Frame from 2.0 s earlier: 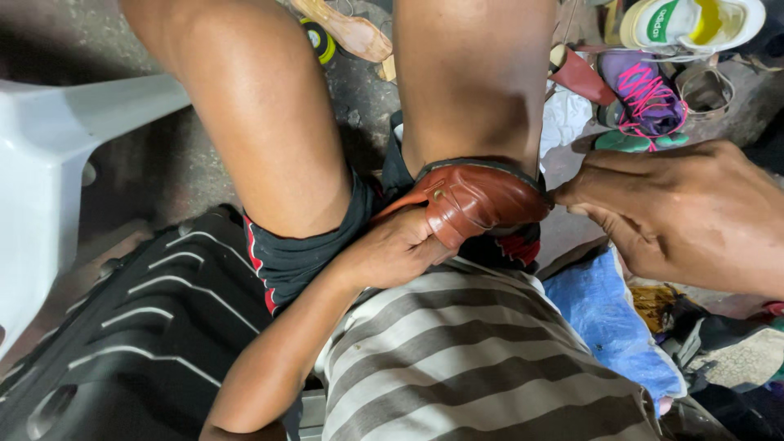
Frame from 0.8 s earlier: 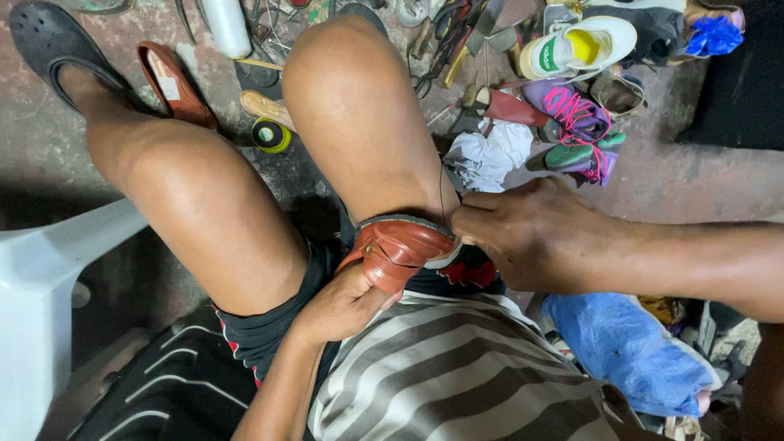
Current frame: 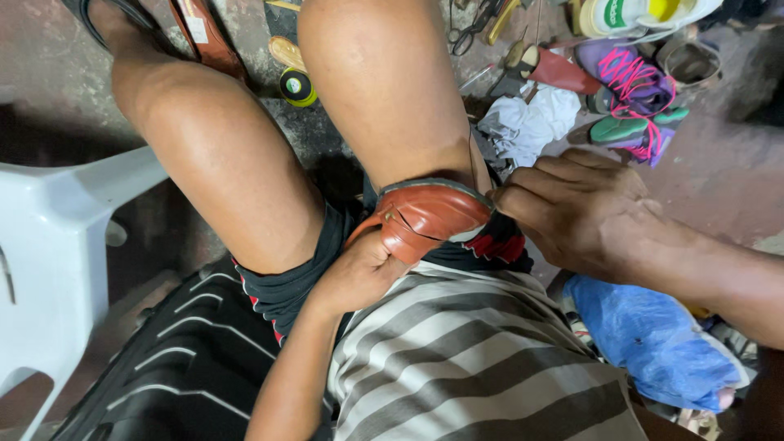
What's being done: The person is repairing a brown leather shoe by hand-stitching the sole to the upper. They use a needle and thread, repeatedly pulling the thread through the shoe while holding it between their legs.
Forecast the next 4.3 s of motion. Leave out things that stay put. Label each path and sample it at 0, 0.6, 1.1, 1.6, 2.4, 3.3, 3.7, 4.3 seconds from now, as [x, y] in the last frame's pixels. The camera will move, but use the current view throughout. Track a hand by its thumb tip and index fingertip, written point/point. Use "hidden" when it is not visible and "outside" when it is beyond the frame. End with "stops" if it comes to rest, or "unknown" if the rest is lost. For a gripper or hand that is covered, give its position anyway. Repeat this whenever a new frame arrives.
brown leather shoe: [428, 217] [405, 235] [397, 241] [392, 231] [397, 223] [400, 219] [426, 245] [423, 222]
stitching awl: [492, 196] [526, 198] [572, 172] [554, 210] [574, 213] [507, 230] [578, 200] [510, 166]
black thread: [472, 159] [474, 164] [457, 172] [517, 237] [513, 252] [510, 260] hidden hidden
left hand: [421, 255]/[439, 236] [397, 258]/[407, 266] [378, 287]/[389, 257] [499, 240]/[512, 214] [504, 254]/[536, 188] [530, 256]/[516, 177] [313, 292]/[283, 247] [327, 289]/[317, 284]
right hand: [526, 221]/[508, 209] [489, 220]/[562, 191] [537, 202]/[608, 165] [523, 246]/[588, 196] [531, 247]/[530, 233] [524, 223]/[510, 197] [571, 233]/[547, 154] [487, 211]/[480, 147]

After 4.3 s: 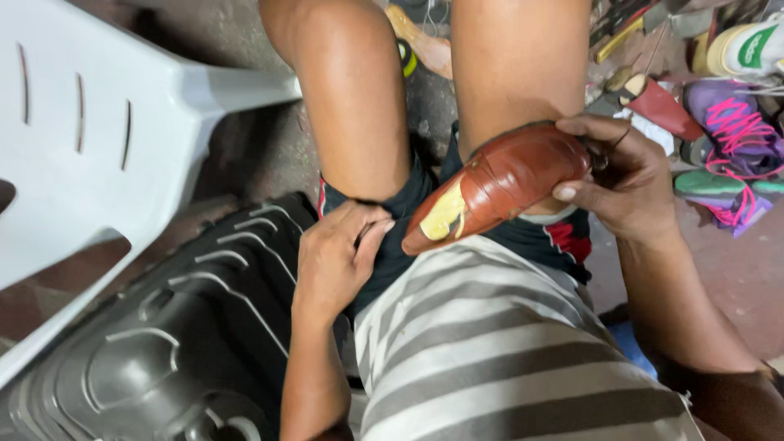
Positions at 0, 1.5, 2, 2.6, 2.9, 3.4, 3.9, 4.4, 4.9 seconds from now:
brown leather shoe: [500, 183] [491, 174] [458, 186] [448, 186] [443, 189] [464, 166] [468, 164] [466, 152] [431, 178]
stitching awl: [597, 157] [570, 167] [567, 195] [528, 166] [603, 133] [586, 130] [569, 127] [607, 126] [601, 185]
black thread: hidden hidden [523, 162] [503, 167] [533, 158] [532, 106] [539, 90] [526, 63] [526, 63]
left hand: [388, 225]/[381, 217] [442, 197]/[429, 191] [430, 201]/[404, 228] [414, 210]/[391, 230] [429, 216]/[417, 211] [447, 215]/[424, 231] [341, 206]/[324, 199] [489, 187]/[460, 88] [353, 155]/[426, 69]
right hand: [558, 196]/[570, 134] [522, 182]/[529, 120] [534, 243]/[541, 126] [487, 209]/[507, 170] [568, 142]/[573, 155] [473, 179]/[508, 173] [547, 137]/[551, 154] [641, 116]/[595, 108] [603, 147]/[593, 137]

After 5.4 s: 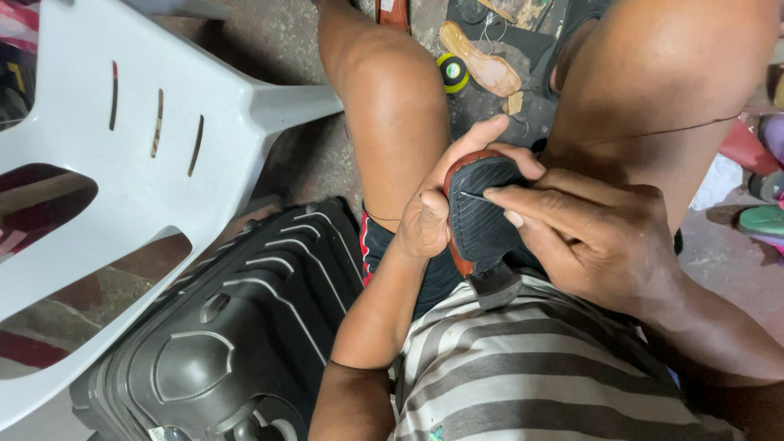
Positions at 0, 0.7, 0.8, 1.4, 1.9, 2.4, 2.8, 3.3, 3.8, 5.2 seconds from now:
brown leather shoe: [483, 220] [525, 208] [533, 209] [573, 208] [572, 200] [545, 229] [545, 225] [541, 219] [535, 211] [559, 213]
stitching awl: [485, 197] [545, 210] [554, 214] [605, 220] [614, 230] [624, 239] [623, 254] hidden hidden [711, 223]
left hand: [422, 202]/[500, 127] [525, 232]/[544, 138] [543, 234]/[562, 145] [595, 236]/[598, 147] [595, 230]/[596, 140] [488, 235]/[504, 245] [536, 247]/[554, 217] [590, 253]/[584, 235] [586, 241]/[585, 223] [474, 249]/[469, 198]
right hand: [513, 214]/[498, 190] [602, 239]/[565, 203] [611, 240]/[577, 209] [665, 249]/[626, 212] [648, 239]/[631, 223] [654, 258]/[626, 231] [667, 271]/[630, 247] [648, 281]/[637, 256] [625, 251]/[628, 248] [671, 227]/[657, 224]

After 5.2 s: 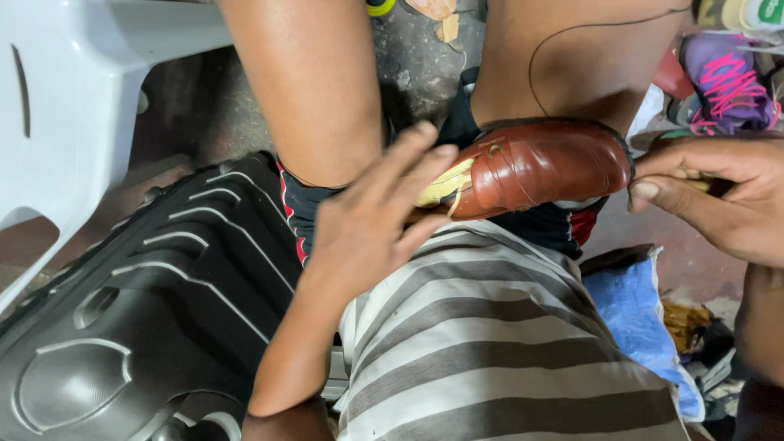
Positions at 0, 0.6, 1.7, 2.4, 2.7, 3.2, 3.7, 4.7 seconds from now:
brown leather shoe: [527, 168] [520, 178] [520, 181] [521, 201] [523, 203] [537, 202] [532, 197] [522, 195]
stitching awl: [686, 181] [689, 190] [697, 214] [617, 229] [613, 231] [629, 222] hidden hidden
black thread: [557, 33] [565, 42] [555, 45] [569, 80] [560, 78] [571, 67] [565, 68] [562, 67]
left hand: [437, 217]/[431, 157] [322, 182]/[304, 148] [453, 209]/[464, 197] [500, 233]/[519, 222] [503, 234]/[526, 226] [497, 233]/[500, 240] [496, 229]/[489, 242] [492, 222]/[514, 231]
right hand: [643, 185]/[630, 181] [650, 193]/[634, 188] [646, 209]/[626, 193] [647, 250]/[626, 216] [651, 251]/[626, 221] [645, 256]/[634, 227] [664, 245]/[639, 221] [646, 226]/[628, 209]

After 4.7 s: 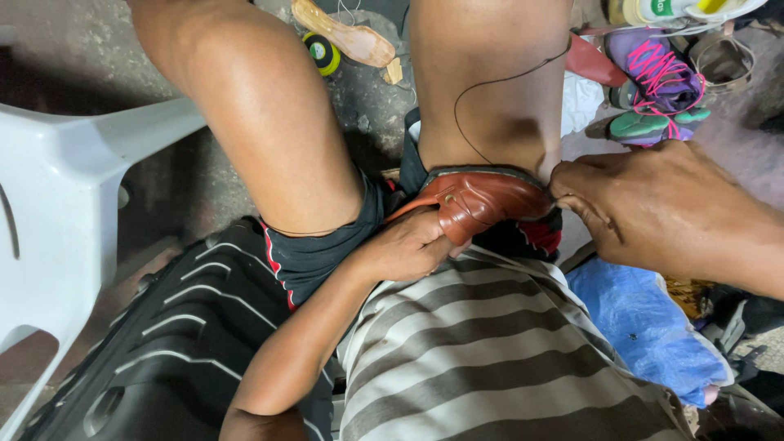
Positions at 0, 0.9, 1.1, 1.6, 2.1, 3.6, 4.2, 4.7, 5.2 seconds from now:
brown leather shoe: [481, 202] [468, 195] [456, 200] [433, 217] [469, 214] [453, 201] [473, 207] stops
stitching awl: hidden hidden hidden [568, 190] [589, 187] [557, 187] [594, 212] [603, 198] [613, 184]
black thread: [473, 87] [451, 73] [435, 76] [433, 99] [421, 96] [480, 228] [546, 220] [527, 190] [513, 168]
left hand: [459, 236]/[482, 238] [448, 233]/[449, 236] [436, 232]/[448, 232] [422, 242]/[424, 258] [411, 243]/[393, 210] [462, 244]/[462, 223] [506, 234]/[550, 187] [582, 234]/[606, 124] [560, 224]/[568, 119]
right hand: [589, 206]/[568, 194] [575, 206]/[569, 193] [570, 202]/[574, 193] [537, 210]/[607, 181] [571, 218]/[631, 179] [531, 212]/[519, 159] [569, 231]/[556, 229] [581, 122]/[564, 115] [591, 162]/[579, 133]

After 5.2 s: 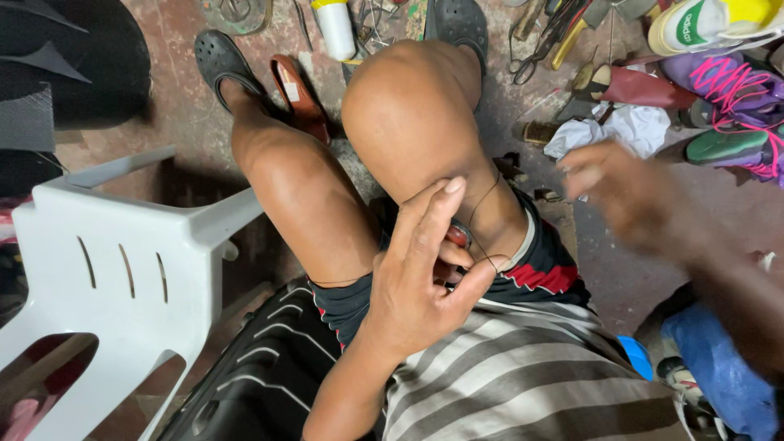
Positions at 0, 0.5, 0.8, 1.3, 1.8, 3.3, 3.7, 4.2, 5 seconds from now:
brown leather shoe: [456, 238] [456, 238] [433, 236] [424, 238] [421, 240] [433, 221] stops
stitching awl: [551, 217] [555, 204] [495, 200] [483, 192] [475, 178] [479, 181] [476, 185] [472, 190] [470, 189]
black thread: [480, 208] [487, 219] hidden hidden hidden [362, 285] hidden hidden hidden
left hand: [500, 259]/[456, 180] [369, 268]/[359, 246] [417, 276]/[387, 240] [356, 283]/[373, 278] [297, 339]/[300, 367] [418, 273]/[409, 273] [415, 276]/[408, 278] [412, 287]/[400, 289] [412, 270]/[399, 265]
right hand: [586, 186]/[569, 160] [553, 220]/[522, 169] [476, 243]/[447, 181] [457, 243]/[432, 183] [454, 221]/[435, 170] [453, 229]/[442, 170] [449, 234]/[437, 175] [448, 238]/[436, 181] [441, 236]/[426, 176]

